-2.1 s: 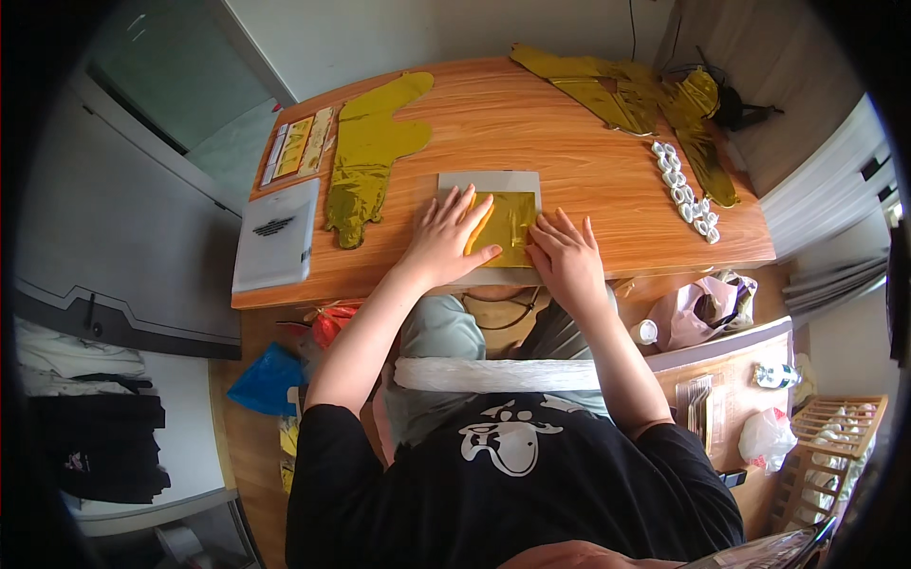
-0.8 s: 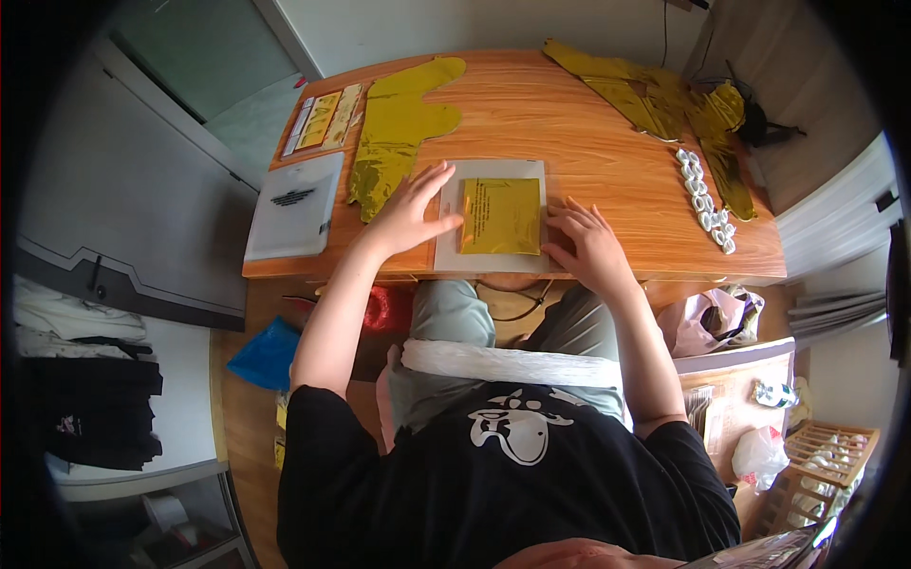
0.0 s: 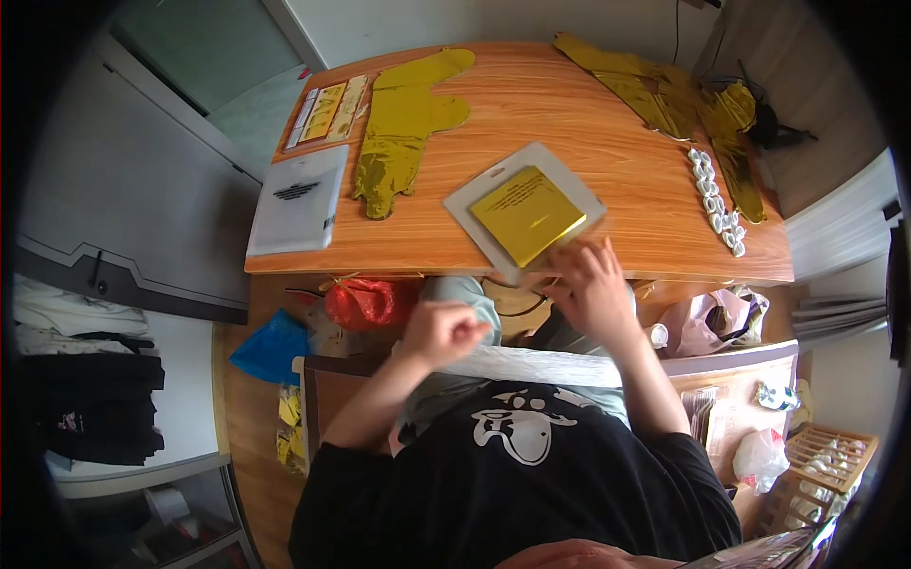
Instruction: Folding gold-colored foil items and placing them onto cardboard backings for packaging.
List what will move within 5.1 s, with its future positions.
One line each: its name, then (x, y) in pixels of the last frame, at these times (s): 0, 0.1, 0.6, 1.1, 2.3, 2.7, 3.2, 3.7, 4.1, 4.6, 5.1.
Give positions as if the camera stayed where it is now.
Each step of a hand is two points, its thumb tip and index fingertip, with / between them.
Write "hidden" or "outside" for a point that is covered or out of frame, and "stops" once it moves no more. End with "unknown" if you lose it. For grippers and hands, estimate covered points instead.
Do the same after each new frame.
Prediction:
clear bag with gold foil and cardboard backing: (525, 213) (523, 214) (516, 243) (529, 301) (545, 292) (559, 231) (559, 231) (555, 237) (543, 221) (551, 218) (549, 216)
clear plastic straw: hidden hidden hidden hidden hidden hidden (756, 160) (756, 165) (755, 160) (617, 251) (617, 241)
left hand: (487, 321)/(467, 327) (518, 336)/(509, 325) (481, 289)/(497, 289) (471, 307)/(482, 292) (469, 300)/(478, 296) (485, 288)/(491, 265) (473, 287)/(488, 268) (559, 244)/(580, 215) (575, 247)/(569, 192) (579, 225)/(549, 176) (579, 221)/(550, 175)
right hand: (551, 289)/(553, 252) (533, 305)/(530, 271) (572, 312)/(566, 305) (606, 296)/(588, 299) (631, 304)/(622, 280) (759, 190)/(762, 187) (755, 176)/(760, 178) (761, 177)/(763, 183) (763, 180)/(764, 182) (650, 258)/(655, 253) (648, 254)/(653, 250)

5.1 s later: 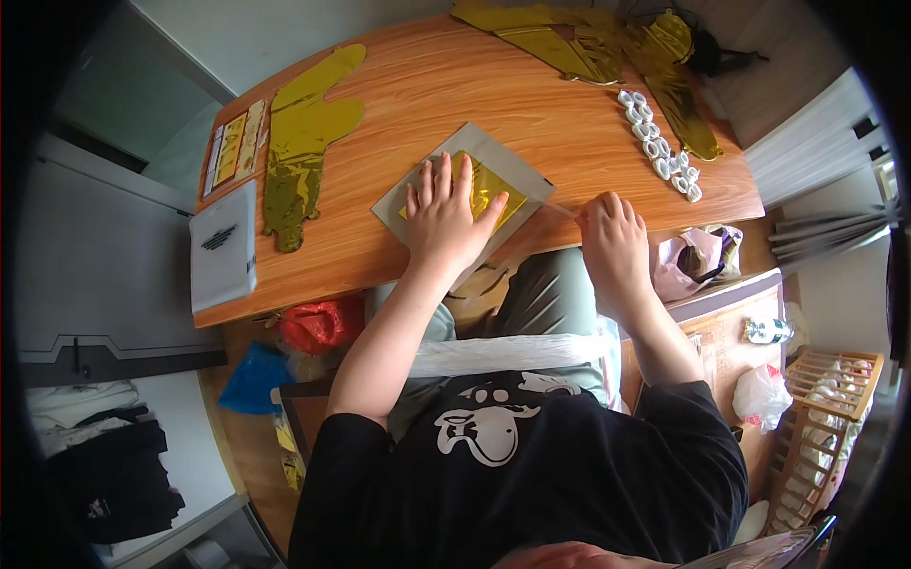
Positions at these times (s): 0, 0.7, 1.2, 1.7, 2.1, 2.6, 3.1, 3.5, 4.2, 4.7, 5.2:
clear plastic straw: (557, 208) (522, 184) (522, 179) (522, 179) (522, 179) (522, 179) (522, 179) hidden hidden hidden hidden
right hand: (587, 221)/(592, 215) (569, 231)/(565, 206) outside (645, 565)/outside outside (532, 258)/(531, 231) (507, 264)/(516, 214) (491, 266)/(497, 220) (485, 263)/(493, 219) (483, 273)/(496, 227) (536, 251)/(544, 234)

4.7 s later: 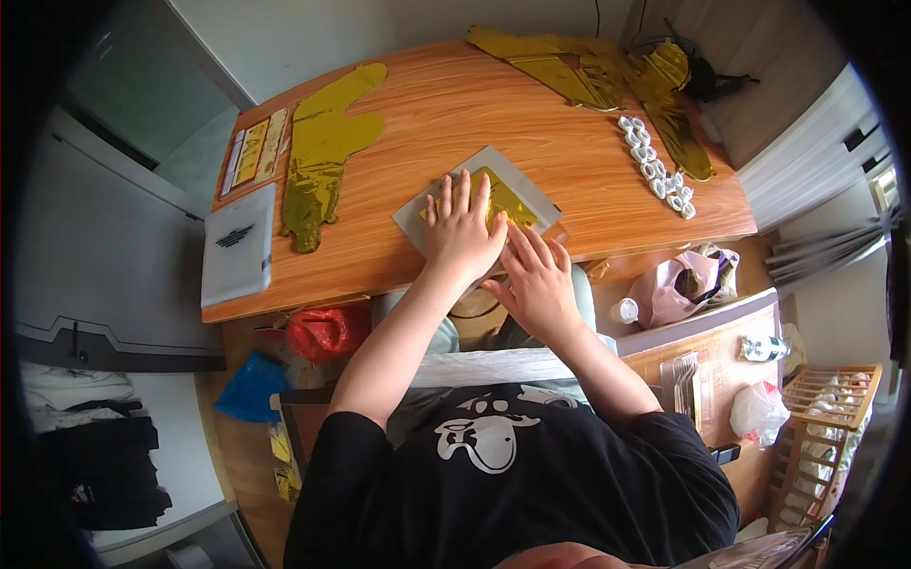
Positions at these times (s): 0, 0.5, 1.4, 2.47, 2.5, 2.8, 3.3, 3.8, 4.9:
clear bag with gold foil and cardboard backing: (477, 218) (476, 217) (478, 216) (476, 223) (474, 224) (478, 226) (477, 227) (476, 230) (456, 240)
left hand: (499, 215)/(479, 176) (507, 218)/(481, 176) (510, 221)/(482, 176) (410, 302)/(429, 324) (417, 302)/(436, 322) (437, 297)/(461, 320) (443, 309)/(457, 326) (448, 313)/(463, 326) (371, 315)/(385, 316)
right hand: (489, 283)/(502, 240) (539, 263)/(547, 247) (541, 256)/(543, 230) (524, 250)/(525, 244) (519, 256)/(519, 250) (465, 318)/(461, 306) (462, 320)/(457, 311) (473, 326)/(471, 318) (630, 275)/(642, 254)

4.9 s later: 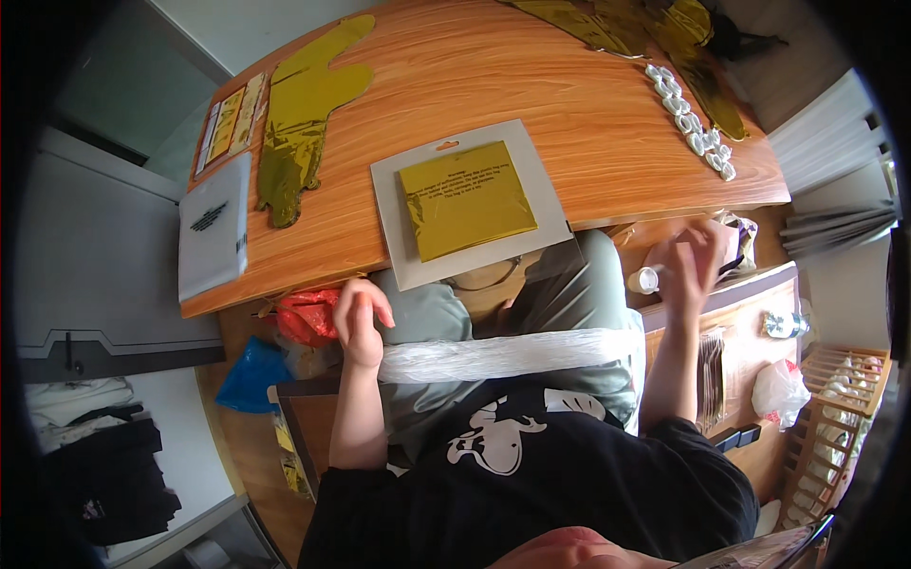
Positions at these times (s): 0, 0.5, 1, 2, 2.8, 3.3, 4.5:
clear bag with gold foil and cardboard backing: (467, 201) (469, 199) (465, 201) (468, 209) (456, 204) (461, 211) (472, 222)
clear plastic straw: hidden hidden (536, 191) (535, 192) (531, 193) (537, 204) (545, 212)
left hand: (366, 295)/(384, 296) (422, 283)/(408, 239) (409, 283)/(404, 251) (410, 296)/(391, 231) (397, 254)/(421, 223) (397, 262)/(418, 235) (419, 311)/(416, 284)
right hand: (672, 242)/(685, 218) (557, 252)/(556, 220) (551, 264)/(552, 234) (543, 267)/(553, 206) (534, 274)/(543, 216) (541, 275)/(538, 233) (556, 284)/(561, 248)

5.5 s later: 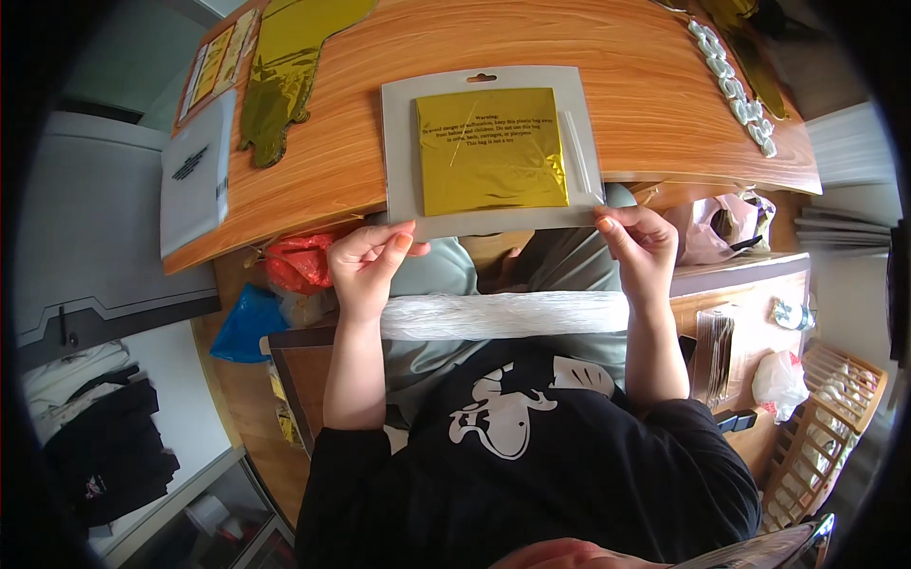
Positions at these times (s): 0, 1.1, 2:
left hand: (402, 237)/(406, 222) (408, 241)/(403, 241) (405, 234)/(396, 245)

